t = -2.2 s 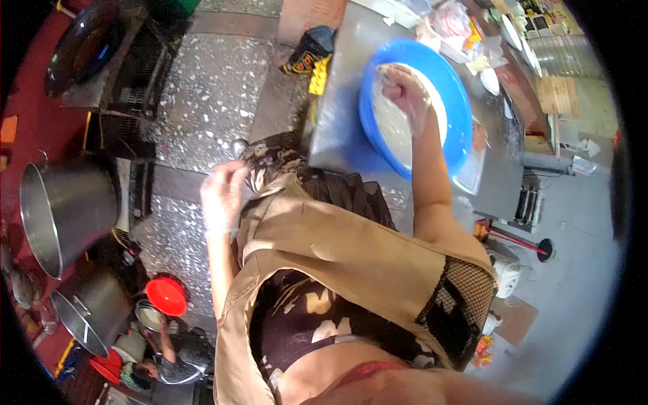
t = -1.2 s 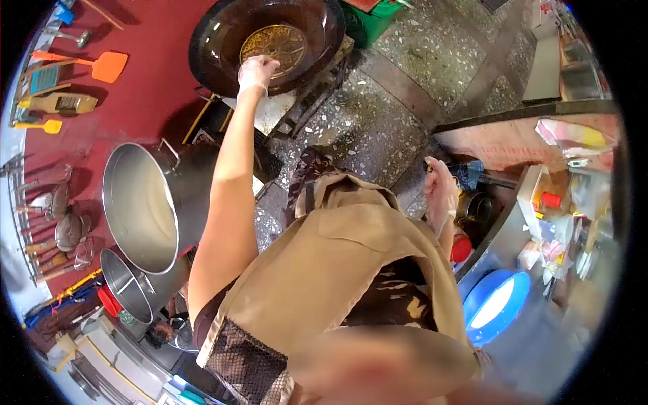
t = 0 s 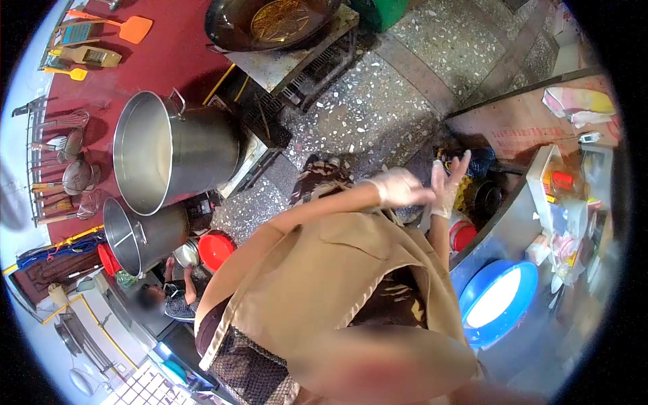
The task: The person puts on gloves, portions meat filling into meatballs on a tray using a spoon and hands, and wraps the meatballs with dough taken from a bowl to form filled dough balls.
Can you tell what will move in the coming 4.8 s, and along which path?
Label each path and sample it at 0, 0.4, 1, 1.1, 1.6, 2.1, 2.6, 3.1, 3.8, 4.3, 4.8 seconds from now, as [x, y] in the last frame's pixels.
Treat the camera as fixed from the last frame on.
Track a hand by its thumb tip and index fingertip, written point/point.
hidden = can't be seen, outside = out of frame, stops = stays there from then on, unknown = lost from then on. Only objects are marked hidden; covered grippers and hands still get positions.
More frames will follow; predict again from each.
left hand: [428, 201]/[414, 198] [420, 225]/[408, 222] [419, 170]/[416, 156] [419, 171]/[417, 160] [416, 173]/[410, 165] [416, 175]/[405, 167] [400, 154]/[401, 153] [369, 122]/[374, 117] [381, 65]/[383, 65] [366, 87]/[366, 85] [380, 93]/[379, 88]
right hand: [436, 163]/[470, 153] [455, 164]/[468, 150] [436, 160]/[447, 147] [424, 164]/[438, 148] [420, 168]/[437, 152] [418, 170]/[415, 152] [439, 151]/[432, 143] [406, 113]/[412, 106] [384, 22]/[385, 24] outside outside

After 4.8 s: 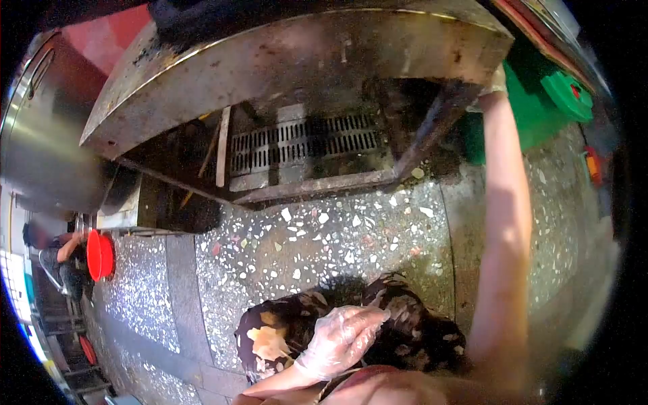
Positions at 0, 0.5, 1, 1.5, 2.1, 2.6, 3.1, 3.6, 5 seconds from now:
orange tongs: hidden [556, 29] [556, 29] [543, 41] hidden hidden hidden hidden hidden
left hand: [374, 326]/[383, 316] [359, 267]/[356, 269] unknown

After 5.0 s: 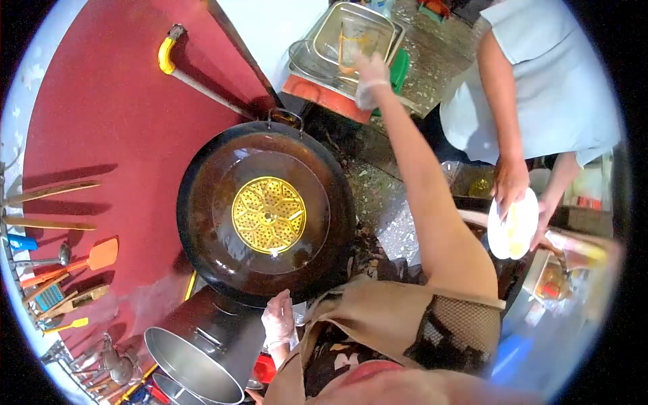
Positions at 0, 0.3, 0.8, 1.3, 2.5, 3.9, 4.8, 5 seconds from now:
orange tongs: [350, 51] [361, 59] [361, 59] [361, 59] hidden hidden hidden hidden
blue bowl of white dough: [511, 359] [511, 359] [511, 359] [511, 359] [511, 359] [514, 345] [517, 352] [515, 351]
left hand: [289, 301]/[286, 293] [274, 310]/[274, 303] [281, 326]/[284, 320] [349, 395]/[352, 383] [433, 385]/[433, 380] [517, 352]/[523, 346] stops
right hand: [353, 54]/[367, 61] [379, 192]/[377, 189] [299, 314]/[299, 309] [361, 364]/[393, 352] [422, 388]/[424, 386] [489, 382]/[488, 381] [542, 329]/[543, 325] [543, 329]/[542, 326]

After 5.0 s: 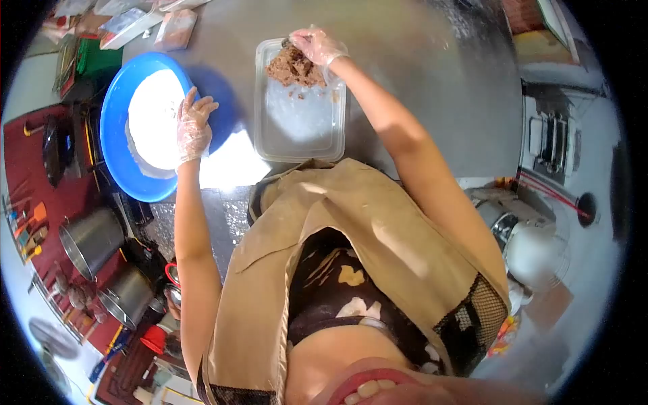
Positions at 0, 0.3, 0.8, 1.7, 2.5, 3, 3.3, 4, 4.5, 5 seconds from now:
metal spoon: [295, 42] [295, 57] [280, 81] hidden [296, 103] [292, 98] [286, 105] [314, 98] hidden hidden
left hand: [200, 119]/[214, 104] [240, 110]/[238, 85] [283, 90]/[275, 68] [287, 89]/[279, 69] [275, 88]/[267, 77] [271, 83]/[277, 80] [267, 86]/[277, 81] [285, 93]/[280, 82] [265, 90]/[285, 107] [315, 139]/[312, 101]
right hand: [296, 40]/[294, 38] [307, 69]/[303, 56] [293, 90]/[288, 81] [283, 95]/[286, 95] [318, 114]/[312, 108] [305, 113]/[300, 102] [298, 114]/[292, 106] [330, 103]/[327, 97] [322, 69]/[301, 76] [289, 86]/[258, 91]

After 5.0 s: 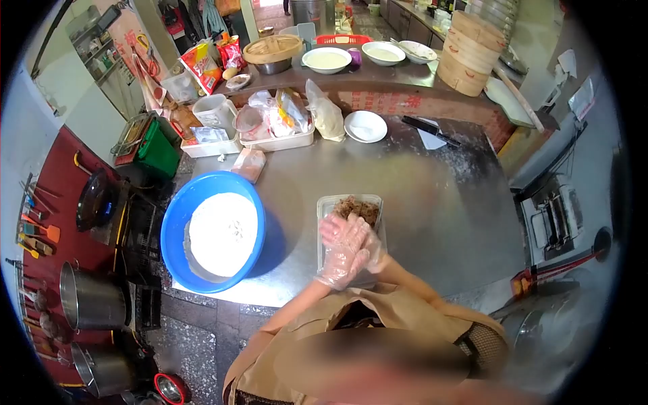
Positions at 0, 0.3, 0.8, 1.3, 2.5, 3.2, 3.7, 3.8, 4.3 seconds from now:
metal spoon: hidden hidden [377, 224] [374, 233] [368, 218] [384, 204] [381, 211] stops
brown meatball: hidden hidden hidden hidden [353, 238] [338, 229] hidden hidden hidden
left hand: [365, 253]/[366, 225] [365, 252]/[367, 227] [333, 273]/[341, 269] [347, 261]/[346, 253] [356, 234]/[357, 228] [332, 231]/[334, 225] [353, 243]/[347, 230] [367, 255]/[362, 232] [387, 270]/[379, 242]
right hand: [350, 216]/[328, 218] [359, 236]/[333, 233] [384, 200]/[383, 208] [378, 233]/[377, 230] [369, 225]/[367, 220] [391, 207]/[388, 208] [368, 219]/[359, 219] [361, 233]/[344, 230] [370, 268]/[357, 245]

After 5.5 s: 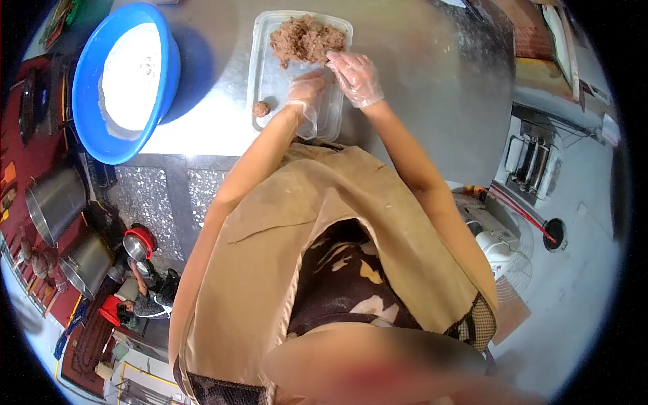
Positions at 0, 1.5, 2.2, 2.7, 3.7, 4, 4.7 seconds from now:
metal spoon: [330, 60] [342, 78] [344, 36] [331, 49] [335, 66] [336, 92] [336, 92]
brown meatball: hidden [282, 81] [262, 99] [282, 93] [268, 86] [270, 95] hidden
left hand: [322, 78]/[326, 71] [304, 82]/[287, 68] [235, 71]/[253, 91] [281, 70]/[288, 75] [252, 62]/[266, 74] [243, 65]/[265, 88] [344, 118]/[353, 81]
right hand: [333, 66]/[331, 55] [339, 73]/[333, 76] [350, 37]/[387, 39] [335, 49]/[337, 51] [359, 41]/[354, 43] [367, 45]/[376, 45] [309, 119]/[300, 98]

